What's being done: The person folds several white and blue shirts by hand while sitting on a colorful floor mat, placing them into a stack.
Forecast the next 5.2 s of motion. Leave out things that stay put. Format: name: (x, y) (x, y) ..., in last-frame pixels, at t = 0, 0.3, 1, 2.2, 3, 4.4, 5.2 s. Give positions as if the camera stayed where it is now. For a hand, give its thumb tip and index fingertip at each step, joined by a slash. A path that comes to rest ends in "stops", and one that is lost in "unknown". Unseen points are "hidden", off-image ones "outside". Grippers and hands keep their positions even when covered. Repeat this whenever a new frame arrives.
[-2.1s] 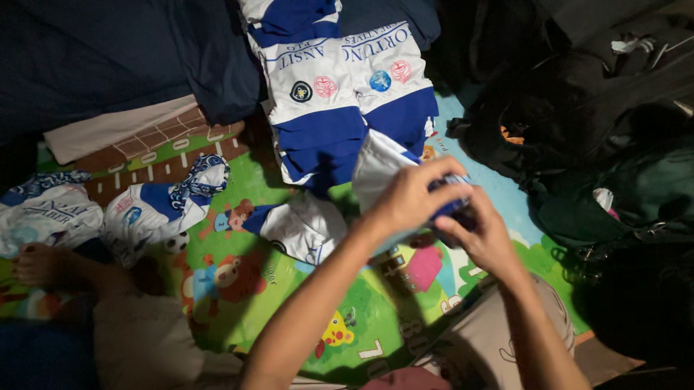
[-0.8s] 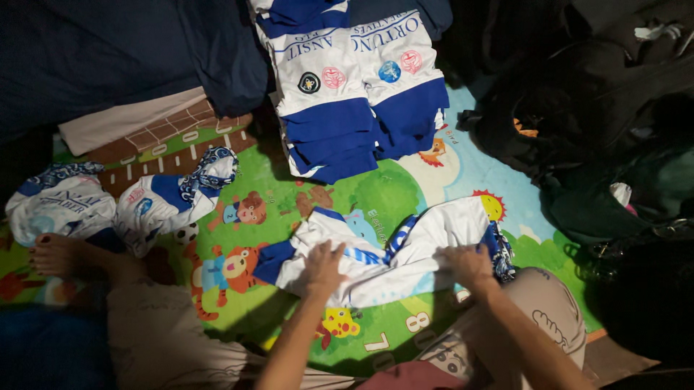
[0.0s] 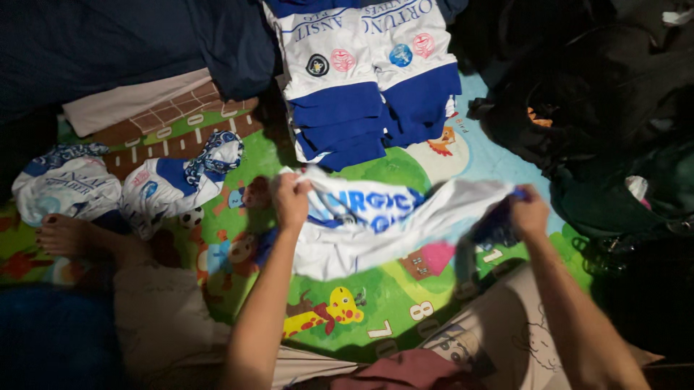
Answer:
white and blue printed polo shirt: (390, 222) (389, 201) (388, 208) (382, 232) (372, 223) (382, 222) (377, 219)
left hand: (309, 187)/(300, 181) (330, 209)/(314, 185) (346, 252)/(352, 239) (335, 252)/(319, 222) (372, 284)/(356, 249) (301, 265)/(282, 263) (287, 263)/(276, 266)
right hand: (512, 195)/(514, 190) (524, 186)/(528, 182) (466, 249)/(482, 206) (465, 206)/(471, 196) (449, 249)/(448, 222) (491, 216)/(502, 210) (504, 204)/(509, 195)

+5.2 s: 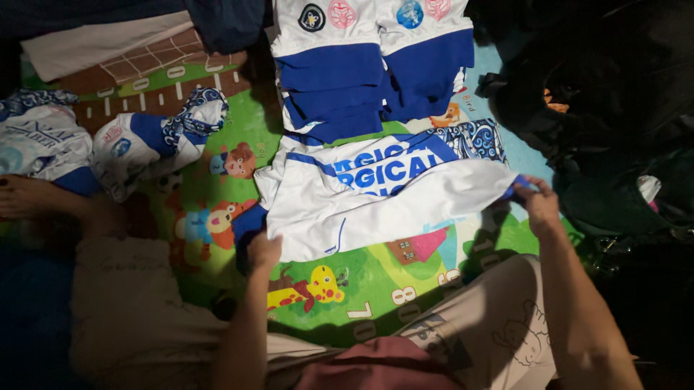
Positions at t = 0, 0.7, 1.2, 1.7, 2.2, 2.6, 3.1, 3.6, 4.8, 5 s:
white and blue printed polo shirt: (377, 195) (386, 207) (380, 210) (383, 211) (385, 208) (378, 204) (370, 201) (374, 201) stops
left hand: (281, 235)/(269, 237) (272, 233)/(263, 234) (300, 233)/(287, 220) (356, 257)/(338, 225) (317, 256)/(284, 239) (282, 262)/(246, 272) (262, 230)/(243, 223) (321, 260)/(318, 239) (350, 238)/(350, 217) (352, 241)/(351, 210)
right hand: (513, 188)/(520, 178) (519, 219)/(522, 206) (499, 221)/(497, 210) (421, 214)/(422, 203) (413, 240)/(419, 203) (439, 227)/(449, 200) (462, 216)/(460, 196) (460, 220)/(468, 208) (402, 211)/(397, 202) (409, 203)/(408, 195)

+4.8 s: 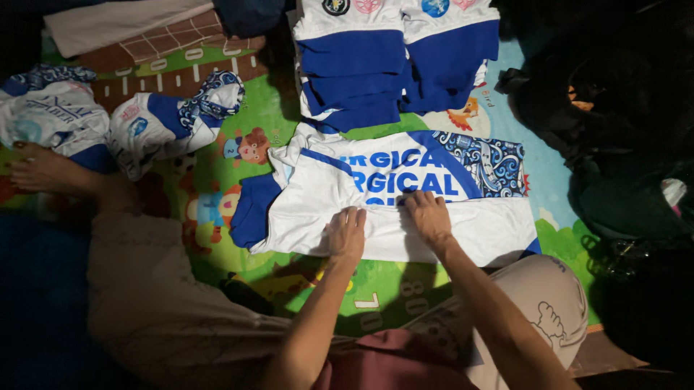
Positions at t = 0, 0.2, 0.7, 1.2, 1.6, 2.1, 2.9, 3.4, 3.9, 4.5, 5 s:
white and blue printed polo shirt: (390, 197) (391, 199) (388, 202) (386, 200) (384, 198) (392, 202) (391, 203) (385, 207) (383, 209) (387, 204) (384, 199)
left hand: (361, 234)/(362, 213) (362, 238)/(363, 206) (352, 240)/(336, 202) (321, 235)/(285, 210) (337, 233)/(320, 205) (325, 193)/(310, 172) (296, 226)/(289, 219) (296, 233)/(289, 221) (294, 238)/(292, 222) (291, 238)/(281, 212) (288, 232)/(273, 207)
right hand: (415, 210)/(410, 201) (423, 202)/(422, 194) (404, 233)/(409, 207) (411, 242)/(432, 207) (457, 233)/(475, 206) (405, 238)/(419, 205) (390, 252)/(408, 208) (350, 246)/(350, 211) (333, 236)/(337, 226) (338, 252)/(338, 235) (345, 251)/(344, 230)

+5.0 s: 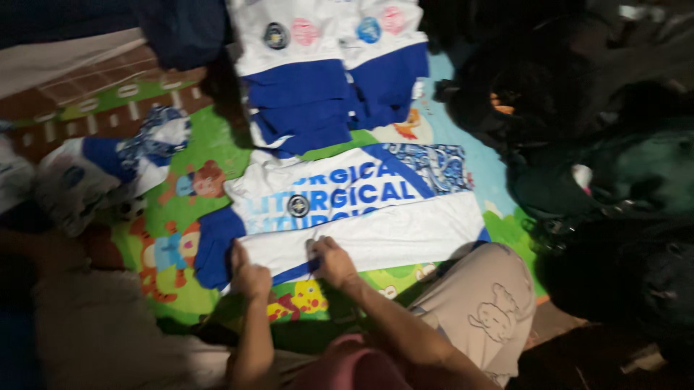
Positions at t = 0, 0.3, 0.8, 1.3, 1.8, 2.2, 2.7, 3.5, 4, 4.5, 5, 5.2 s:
white and blue printed polo shirt: (347, 212) (348, 211) (346, 214) (351, 217) (339, 210) (342, 219) (348, 219) (351, 208) (341, 227) (342, 231) stops
left hand: (255, 262)/(235, 239) (259, 262)/(239, 237) (313, 259)/(307, 240) (324, 259)/(307, 232) (320, 245)/(289, 217) (283, 187)/(270, 182) (271, 170)/(258, 172) (235, 180)/(236, 178) (249, 242)/(251, 241) (267, 265)/(263, 267) (310, 242)/(312, 234) (314, 256)/(319, 240)
right hand: (317, 271)/(313, 250) (326, 256)/(323, 254) (335, 258)/(330, 237) (333, 251)/(333, 235) (390, 237)/(394, 204) (375, 231)/(376, 206) (392, 200)/(395, 180) (446, 167)/(446, 161) (452, 199)/(453, 192) (453, 213)/(448, 199) (363, 226)/(360, 201) (361, 237)/(357, 196)

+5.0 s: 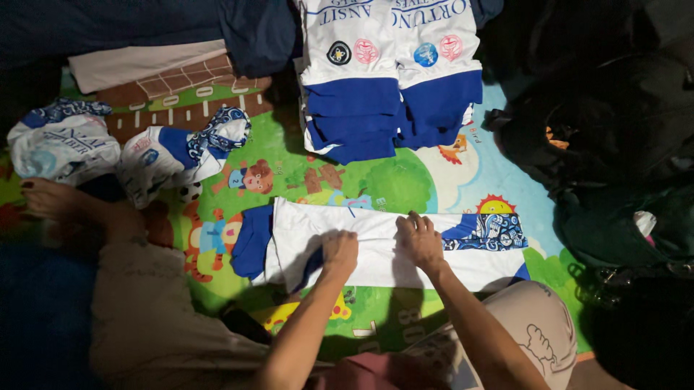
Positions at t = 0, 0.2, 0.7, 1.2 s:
left hand: (348, 249)/(351, 242) (350, 263)/(357, 248) (331, 225)/(328, 212) (328, 241)/(301, 212)
right hand: (403, 243)/(404, 218) (398, 254)/(402, 213) (415, 240)/(419, 211) (414, 212)/(421, 203)

